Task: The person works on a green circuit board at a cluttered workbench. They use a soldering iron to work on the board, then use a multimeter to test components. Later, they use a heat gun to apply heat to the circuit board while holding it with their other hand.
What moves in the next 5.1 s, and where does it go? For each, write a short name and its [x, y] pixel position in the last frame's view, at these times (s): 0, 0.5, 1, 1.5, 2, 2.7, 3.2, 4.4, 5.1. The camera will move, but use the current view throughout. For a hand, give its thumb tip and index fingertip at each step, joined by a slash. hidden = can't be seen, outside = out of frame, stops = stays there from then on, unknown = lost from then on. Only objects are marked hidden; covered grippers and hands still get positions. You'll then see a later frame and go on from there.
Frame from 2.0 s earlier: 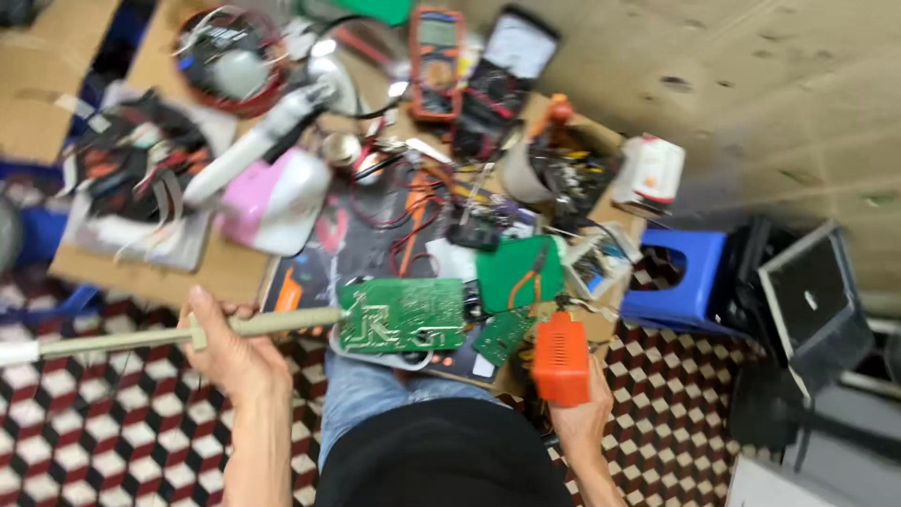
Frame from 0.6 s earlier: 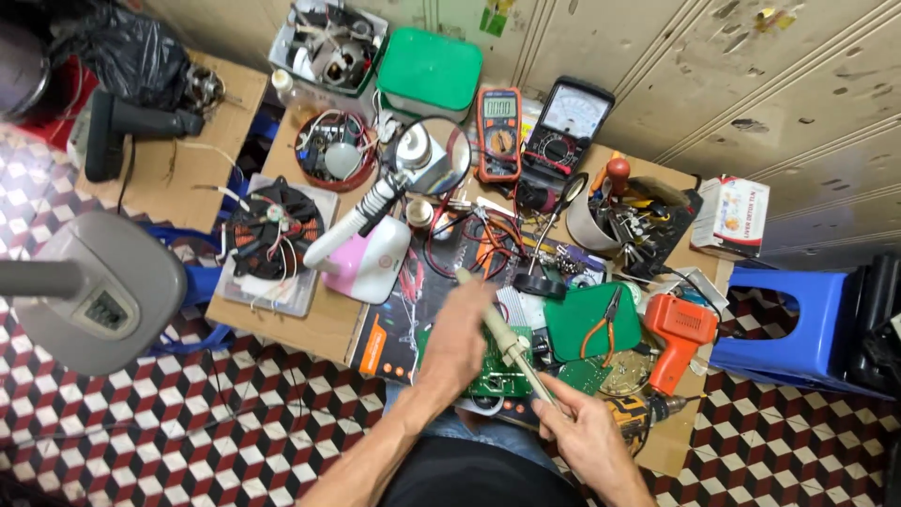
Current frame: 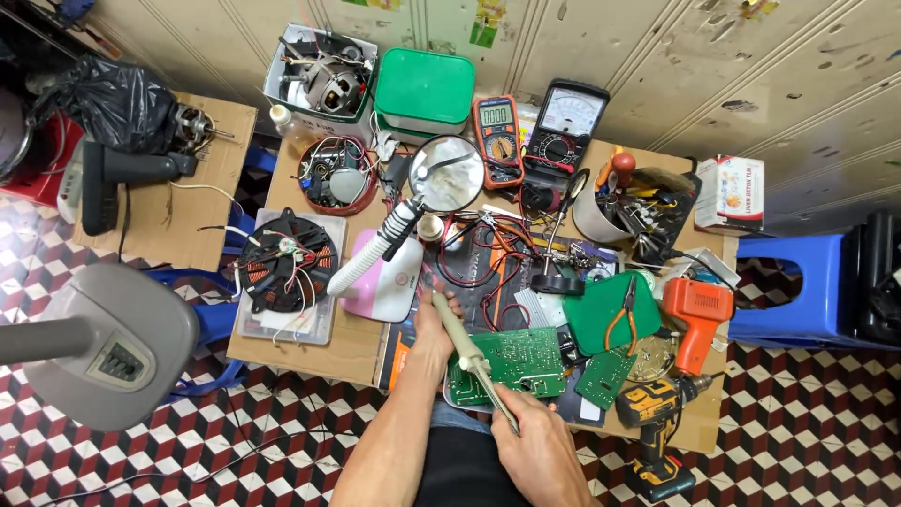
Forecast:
beige desoldering pump: [473, 362] [469, 349] [470, 331] [476, 333] [507, 344] [547, 348] [594, 373] [557, 364] [519, 351]
left hand: [428, 289]/[444, 282] [441, 288]/[449, 287] [452, 295]/[461, 294] [446, 294]/[458, 295] [466, 281]/[484, 286] [537, 334]/[547, 317] [578, 375]/[575, 355] [489, 317]/[497, 315] [469, 308]/[476, 303]
right hand: [497, 410]/[498, 381] [454, 347]/[475, 327] [457, 334]/[465, 344] [478, 340]/[476, 353] [504, 367]/[516, 335] [533, 366]/[544, 340] [571, 378]/[586, 356] [553, 374]/[562, 348] [521, 360]/[531, 336]

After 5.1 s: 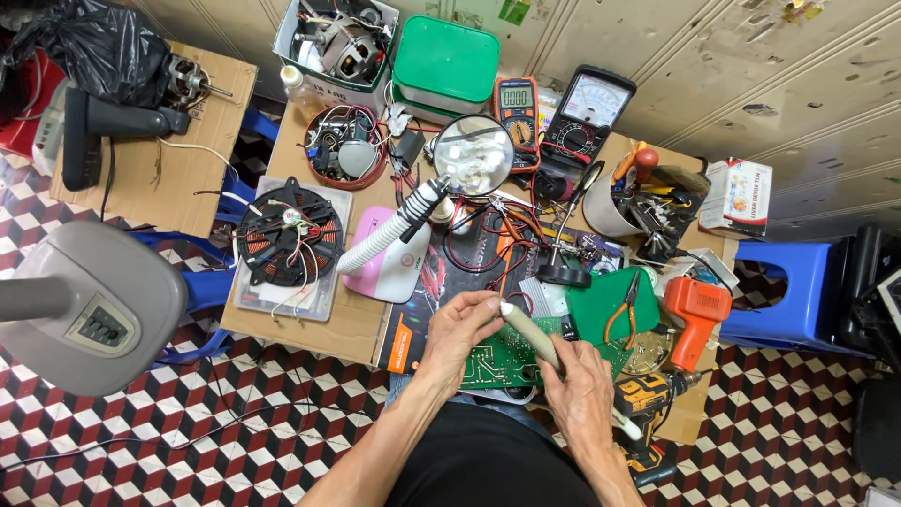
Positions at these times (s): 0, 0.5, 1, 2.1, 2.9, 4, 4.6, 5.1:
beige desoldering pump: [550, 355] [538, 375] [622, 319] [614, 340] stops
large green circuit board: [504, 356] [504, 356] [504, 356] [502, 364] [611, 417] [625, 452] stops
left hand: [492, 304]/[498, 299] [468, 315]/[472, 314] [441, 348]/[438, 329] [465, 327]/[461, 329] [532, 342]/[518, 303] [520, 347]/[514, 325] [522, 351]/[516, 332] [525, 349]/[519, 332]
right hand: [541, 360]/[552, 336] [529, 390]/[523, 365] [607, 321]/[614, 298] [499, 392]/[501, 315] [641, 322]/[571, 312] [640, 333]/[541, 341] stops

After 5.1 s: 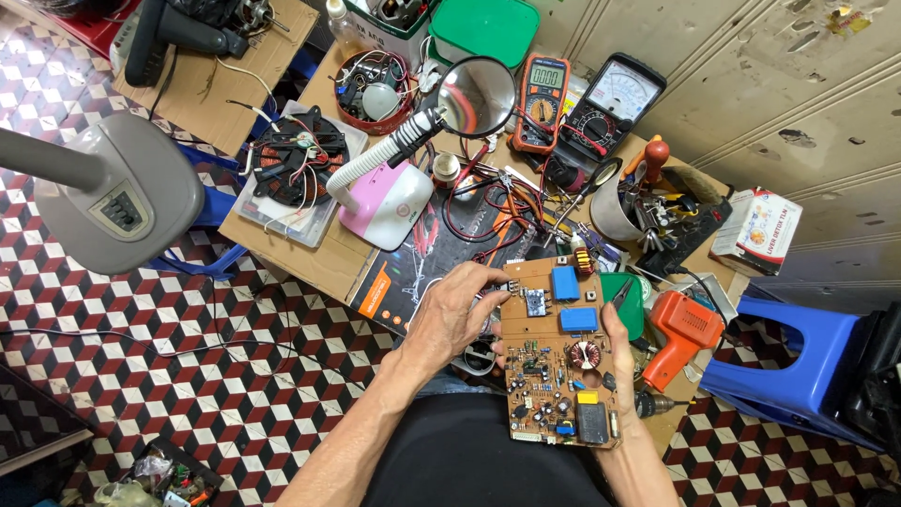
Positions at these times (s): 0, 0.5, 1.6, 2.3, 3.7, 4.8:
large green circuit board: [558, 352] [556, 350] [545, 351] [547, 352] [473, 319] [486, 326]
small black electronic component: [507, 287] [506, 286] [498, 293] [492, 295] [439, 269] [455, 273]
left hand: [503, 298]/[501, 279] [501, 298]/[498, 278] [500, 301]/[494, 285] [495, 303]/[492, 284] [420, 269]/[437, 253] [436, 272]/[455, 258]
right hand: [613, 299]/[519, 299] [610, 299]/[521, 297] [585, 306]/[521, 299] [584, 302]/[517, 304] [463, 328]/[484, 283] [499, 316]/[508, 296]

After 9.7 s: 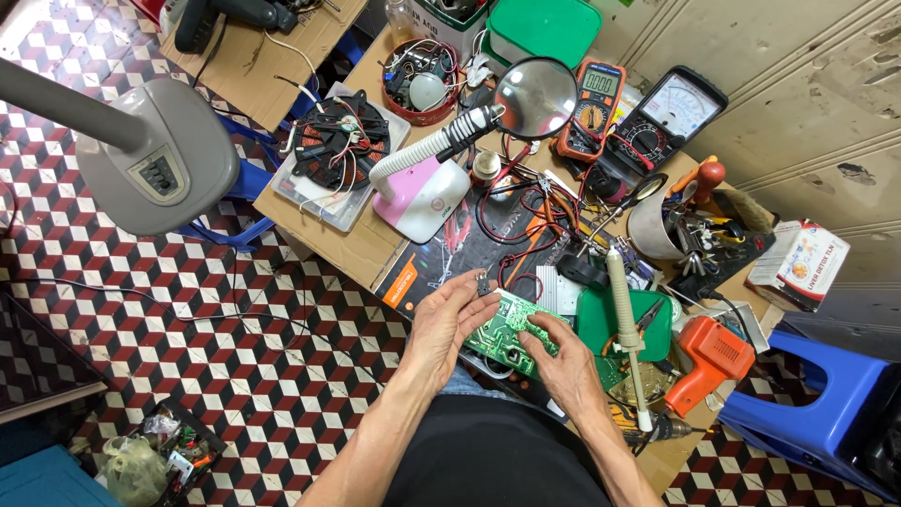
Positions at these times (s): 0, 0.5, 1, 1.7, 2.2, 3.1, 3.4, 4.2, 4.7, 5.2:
large green circuit board: [511, 334] [506, 336] [514, 336] [563, 336] stops
small black electronic component: [484, 284] [481, 284] [480, 285] [511, 305] stops
left hand: [468, 283]/[483, 275] [466, 282]/[481, 274] [477, 286]/[481, 274] [505, 307]/[513, 292] [504, 312]/[505, 295] [499, 299]/[490, 282] stops
right hand: [522, 336]/[531, 318] [521, 337]/[529, 319] [521, 339]/[528, 321] [538, 328]/[535, 317] [538, 311]/[530, 301] [516, 318]/[514, 301] [511, 324]/[511, 299] stops

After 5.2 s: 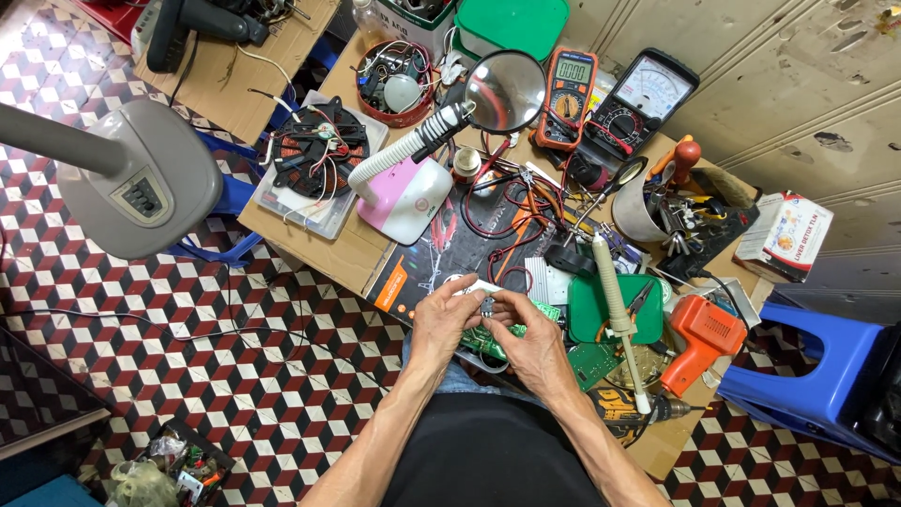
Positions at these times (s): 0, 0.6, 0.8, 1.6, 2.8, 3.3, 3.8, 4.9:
left hand: [481, 293]/[475, 277] [480, 295]/[476, 278] [479, 295]/[477, 278] [480, 294]/[476, 277] [471, 291]/[473, 280] [467, 307]/[462, 287] [454, 290]/[457, 280] [453, 238]/[471, 229]
right hand: [487, 324]/[493, 297] [485, 324]/[492, 298] [485, 325]/[492, 300] [485, 323]/[492, 299] [486, 325]/[492, 300] [491, 337]/[498, 300] [491, 315]/[488, 306] [468, 299]/[474, 288]

